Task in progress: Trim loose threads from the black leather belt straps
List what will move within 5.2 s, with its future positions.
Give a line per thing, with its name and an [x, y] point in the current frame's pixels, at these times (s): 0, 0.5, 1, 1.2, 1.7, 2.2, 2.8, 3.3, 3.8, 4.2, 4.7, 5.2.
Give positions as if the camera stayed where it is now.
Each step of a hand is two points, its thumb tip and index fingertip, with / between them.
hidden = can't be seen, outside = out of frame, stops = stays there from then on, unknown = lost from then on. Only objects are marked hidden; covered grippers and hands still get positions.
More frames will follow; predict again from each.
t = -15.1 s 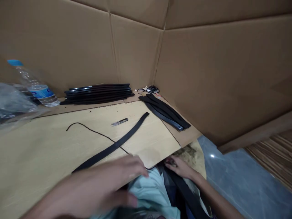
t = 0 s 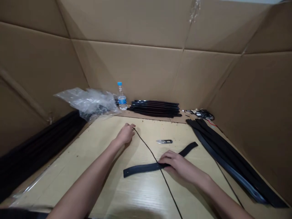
black leather belt strap: [160, 165] [169, 146] [174, 133] [176, 138] [169, 142] [169, 142] [169, 143] [169, 143] [170, 143] [169, 143] [170, 144] [171, 146]
long thin black cord: [162, 172] [158, 167] [148, 165] [148, 169] [159, 177] [163, 178] [163, 179] [162, 178] [162, 178] [161, 177] [161, 178] [162, 180]
left hand: [135, 130]/[135, 127] [132, 124]/[131, 122] [122, 116]/[123, 115] [127, 118]/[125, 116] [152, 142]/[154, 145] [151, 142]/[150, 144] [153, 145]/[154, 146] [152, 144]/[153, 146] [151, 142]/[153, 144] [149, 144]/[154, 144] [149, 146]/[156, 147] [150, 149]/[156, 148]
right hand: [163, 165]/[156, 163] [165, 152]/[156, 146] [164, 136]/[161, 130] [162, 139]/[161, 133] [158, 146]/[157, 139] [154, 152]/[155, 140] [157, 146]/[157, 142] [156, 147]/[160, 144] [158, 146]/[162, 143] [158, 146]/[159, 143] [161, 146]/[159, 146] [160, 147]/[163, 151]

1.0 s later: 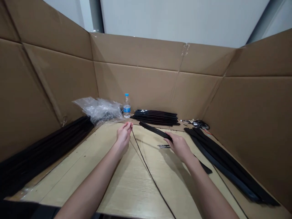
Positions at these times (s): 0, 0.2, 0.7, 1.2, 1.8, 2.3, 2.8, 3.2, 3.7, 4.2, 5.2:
black leather belt strap: [174, 141] [176, 145] [170, 149] [170, 150] [170, 150] [170, 150] [171, 150] [170, 151] [171, 151] [172, 153] [173, 154]
long thin black cord: [150, 173] [151, 176] [161, 185] [165, 187] [165, 188] [164, 187] [164, 187] [163, 187] [163, 188] [165, 191] [166, 192]
left hand: [129, 121]/[130, 120] [135, 122]/[133, 120] [156, 142]/[157, 145] [155, 143]/[154, 145] [157, 145]/[157, 146] [156, 144]/[157, 147] [155, 143]/[157, 145] [153, 145]/[157, 146] [153, 147]/[159, 149] [153, 150]/[159, 150] [155, 151]/[159, 151]
right hand: [165, 139]/[163, 134] [164, 141]/[163, 136] [161, 148]/[159, 142] [158, 153]/[158, 143] [160, 147]/[159, 145] [159, 149]/[162, 147] [161, 149]/[164, 147] [161, 148]/[161, 146] [163, 148]/[161, 148] [163, 148]/[165, 154] [162, 151]/[166, 156]

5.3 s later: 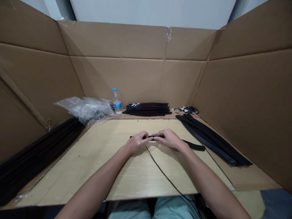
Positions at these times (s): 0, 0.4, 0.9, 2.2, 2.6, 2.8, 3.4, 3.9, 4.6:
black leather belt strap: [167, 140] [171, 136] [171, 133] [165, 133] [166, 135] [166, 137] [163, 139] [161, 138] [163, 135]
long thin black cord: [163, 173] [159, 170] [152, 168] [158, 168] [156, 171] [155, 171] [155, 171] [154, 170] [136, 168]
left hand: [147, 140]/[152, 139] [145, 135]/[147, 136] [134, 126]/[136, 128] [151, 133]/[151, 135] [148, 136]/[150, 140] [146, 138]/[148, 142] [144, 136]/[148, 138] [145, 135]/[147, 138] [131, 131]/[130, 133]
right hand: [154, 138]/[157, 142] [156, 133]/[160, 134] [157, 132]/[162, 134] [154, 131]/[157, 134] [153, 135]/[158, 135] [152, 138]/[155, 137] [151, 141]/[154, 139] [156, 139]/[146, 139] [153, 136]/[151, 133]

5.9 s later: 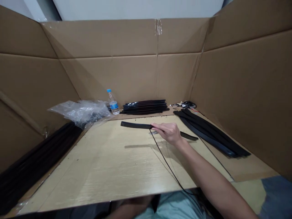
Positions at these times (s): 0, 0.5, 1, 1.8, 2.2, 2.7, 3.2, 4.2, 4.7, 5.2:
black leather belt strap: [160, 128] [159, 129] [156, 128] [151, 90] [152, 92] [145, 95] [141, 97] [132, 90] [137, 91] [142, 96]
long thin black cord: [166, 162] [166, 161] [164, 160] [145, 127] [141, 128] [143, 120] [143, 116] [120, 122] [127, 103] [131, 124]
right hand: [153, 129]/[150, 125] [153, 130]/[150, 126] [151, 130]/[148, 126] [153, 94]/[152, 84] [153, 95]/[153, 93] [147, 97]/[147, 96] [145, 100]/[144, 98] [138, 102]/[138, 96] [138, 100]/[140, 93] [138, 101]/[147, 101]

